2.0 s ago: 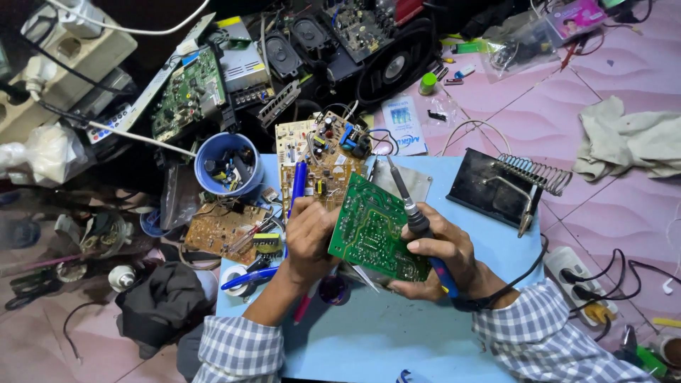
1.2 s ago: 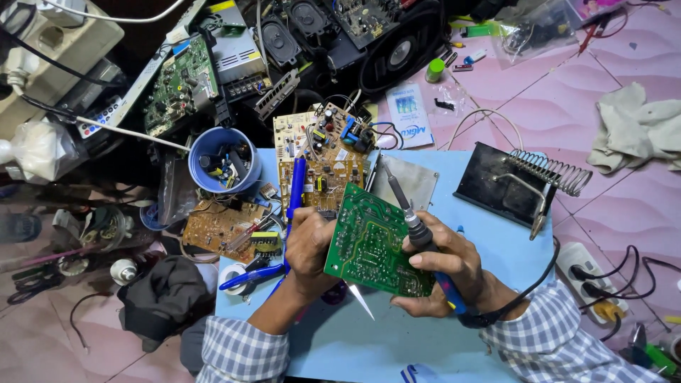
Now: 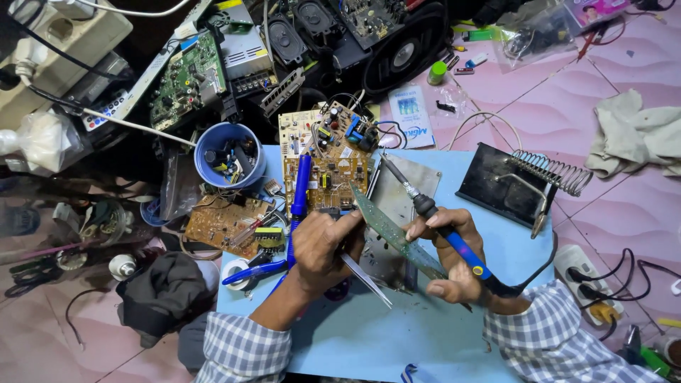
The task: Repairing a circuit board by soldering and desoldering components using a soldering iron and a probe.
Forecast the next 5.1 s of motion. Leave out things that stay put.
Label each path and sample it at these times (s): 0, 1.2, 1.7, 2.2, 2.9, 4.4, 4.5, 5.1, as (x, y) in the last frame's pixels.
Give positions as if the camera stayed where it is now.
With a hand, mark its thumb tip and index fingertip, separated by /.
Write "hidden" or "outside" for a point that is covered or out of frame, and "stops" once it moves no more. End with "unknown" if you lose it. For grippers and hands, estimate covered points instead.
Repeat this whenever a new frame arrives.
green circuit board with brown reverse: (402, 243) (389, 242) (405, 245) (406, 249) (432, 243) (388, 243) (388, 243) (379, 245)
blue-handled soldering iron: (438, 221) (433, 234) (441, 220) (437, 221) (457, 221) (434, 237) (433, 237) (432, 250)
metal tweezers: (362, 276) (363, 277) (366, 270) (372, 270) (368, 280) (315, 224) stops
left hand: (363, 226)/(360, 214) (360, 239)/(355, 222) (363, 227)/(361, 215) (361, 226)/(361, 217) (362, 229)/(363, 219) (350, 217)/(358, 215) (350, 217)/(358, 218) (359, 222)/(363, 222)
right hand: (428, 293)/(433, 227) (409, 299)/(425, 245) (438, 294)/(437, 223) (439, 295)/(433, 224) (476, 287)/(431, 201) (405, 300)/(426, 253) (404, 299)/(426, 254) (395, 296)/(419, 270)

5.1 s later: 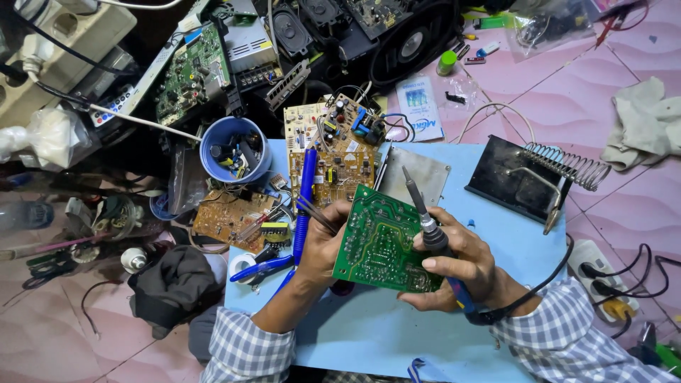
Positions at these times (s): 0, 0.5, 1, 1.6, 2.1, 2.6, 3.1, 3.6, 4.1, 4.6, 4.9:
green circuit board with brown reverse: (385, 242) (390, 244) (387, 244) (386, 243) (386, 239) (385, 222) (379, 219) (387, 190) (396, 202) stops
blue-handled soldering iron: (439, 247) (440, 243) (439, 246) (439, 244) (437, 240) (435, 229) (435, 238) (445, 224) (454, 234) (449, 238) (448, 237)
metal tweezers: (319, 217) (318, 220) (318, 219) hidden hidden (321, 238) (300, 216) (316, 165) (314, 170) (326, 187) (330, 188)
left hand: (364, 218)/(369, 218) (357, 223)/(365, 219) (358, 220)/(366, 217) (355, 217)/(363, 218) (367, 225)/(360, 213) (348, 218)/(350, 196) (336, 205)/(333, 178) (341, 152)/(351, 125) (351, 161)/(359, 133) (359, 173)/(362, 142) (360, 174)/(363, 143)
right hand: (401, 293)/(426, 267) (412, 305)/(433, 258) (409, 303)/(431, 262) (401, 300)/(428, 266) (398, 298)/(426, 257) (393, 284)/(421, 239) (425, 249)/(434, 233) (430, 237)/(443, 217) (442, 248)/(452, 234) (440, 254)/(449, 241) (437, 252)/(446, 237)

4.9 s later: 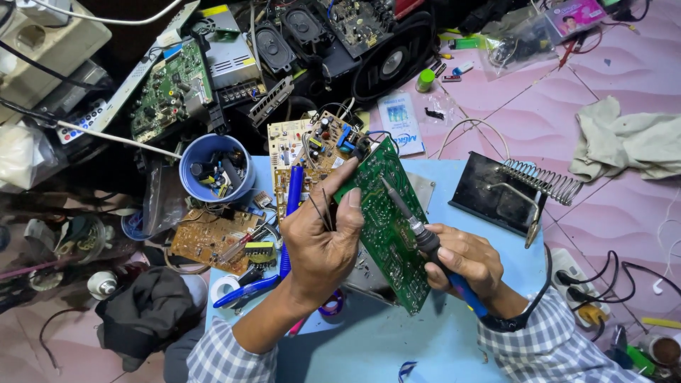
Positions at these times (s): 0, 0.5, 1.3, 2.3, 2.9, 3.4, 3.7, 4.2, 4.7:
green circuit board with brown reverse: (390, 223) (392, 221) (389, 222) (391, 237) stops
metal tweezers: (322, 210) (325, 203) (322, 187) (314, 187) (314, 193) (316, 190) stops
right hand: (427, 269)/(436, 254) (419, 265)/(428, 251) (417, 258)/(424, 247) (434, 265)/(439, 250) (436, 273)/(443, 261) (434, 266)/(438, 256) stops

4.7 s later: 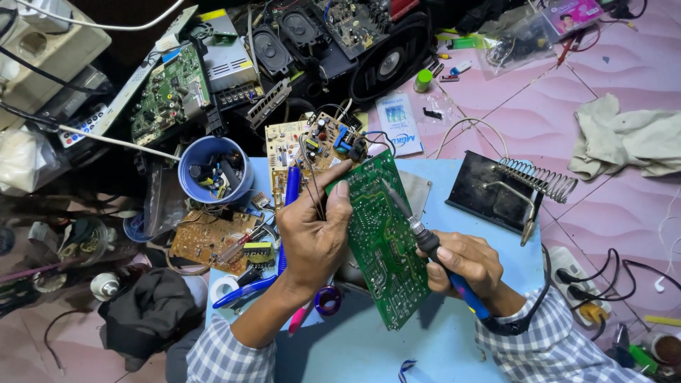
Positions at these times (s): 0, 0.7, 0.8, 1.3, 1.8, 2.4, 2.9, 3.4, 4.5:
green circuit board with brown reverse: (384, 237) (404, 214) (411, 209) (405, 226) (408, 230) (424, 225) (412, 227) (399, 218) (401, 227)
blue-handled soldering iron: (437, 253) (445, 215) (455, 211) (448, 220) (450, 223) (463, 212) (452, 217) (444, 209) (444, 226)
metal tweezers: (313, 189) (339, 192) (337, 185) (351, 175) (363, 183) (362, 194) (388, 228) (400, 241) hidden
left hand: (343, 190)/(351, 165) (376, 203)/(367, 178) (350, 185)/(364, 171) (375, 194)/(385, 198) (382, 213)/(388, 217) (387, 212)/(394, 203) (391, 212)/(392, 199) (378, 203)/(376, 195) (372, 199)/(379, 198)
right hand: (430, 265)/(435, 254) (396, 266)/(433, 216) (406, 269)/(446, 215) (404, 285)/(441, 229) (409, 289)/(441, 235) (439, 297)/(460, 221) (418, 291)/(446, 226) (429, 280)/(440, 208) (404, 282)/(432, 232)

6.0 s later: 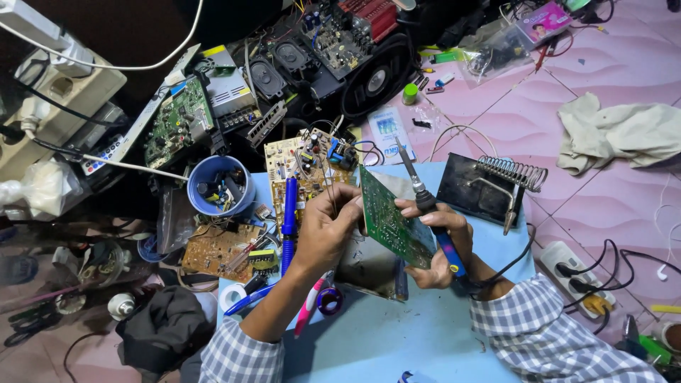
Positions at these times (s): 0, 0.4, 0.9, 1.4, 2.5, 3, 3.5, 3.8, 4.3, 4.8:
green circuit board with brown reverse: (392, 220) (392, 221) (402, 227) (386, 223) (372, 230) (370, 216) (374, 225) (384, 246) (367, 214) (369, 212)
blue-handled soldering iron: (432, 215) (426, 208) (428, 209) (417, 218) (413, 231) (608, 243) (586, 217) (569, 202) stops
metal tweezers: (329, 186) (335, 191) (368, 292) (379, 305) stops
left hand: (365, 200)/(371, 200) (361, 199)/(369, 203) (360, 287)/(359, 272) (329, 290)/(324, 278) (387, 254)/(382, 232) (360, 211)/(362, 203) (370, 216)/(371, 207) (374, 211)/(373, 214) (355, 233)/(363, 218) (268, 312)/(255, 284)
right hand: (403, 273)/(424, 222) (415, 278)/(422, 213) (418, 259)/(421, 205) (410, 264)/(414, 210) (397, 268)/(395, 215) (607, 232)/(611, 234) (582, 199)/(597, 202) (581, 214)/(589, 218) (381, 277)/(392, 182) (384, 276)/(384, 188)

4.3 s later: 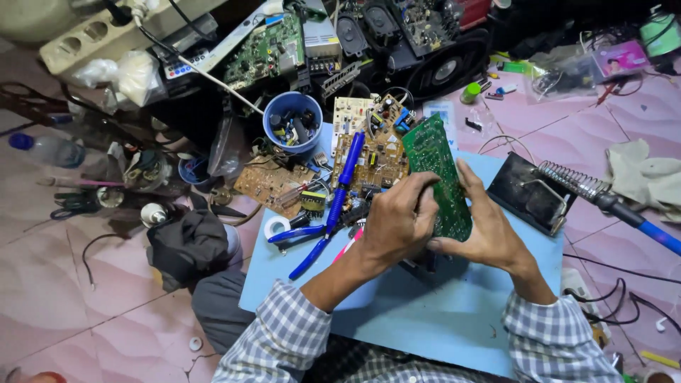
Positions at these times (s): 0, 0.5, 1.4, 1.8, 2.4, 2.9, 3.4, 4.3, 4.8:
green circuit board with brown reverse: (439, 179) (432, 181) (402, 211) (391, 224) (435, 202) (454, 177) (473, 179) (460, 196) (462, 196)
blue-handled cutting pliers: (310, 239) (310, 239) (318, 239) (309, 242) (328, 238) (397, 131) (406, 159) stops
left hand: (430, 191)/(440, 179) (308, 250)/(304, 220) (330, 252)/(318, 248) (325, 253)/(316, 253) (327, 248)/(329, 239) (410, 148)/(402, 142) (386, 177)/(401, 140) (378, 184)/(392, 148) (377, 175)/(392, 149)
right hand: (432, 241)/(466, 158) (432, 242)/(451, 163) (418, 269)/(417, 185) (409, 282)/(405, 196) (462, 252)/(421, 193) (489, 224)/(431, 182) (518, 222)/(443, 181) (498, 246)/(426, 197) (499, 241)/(426, 195)

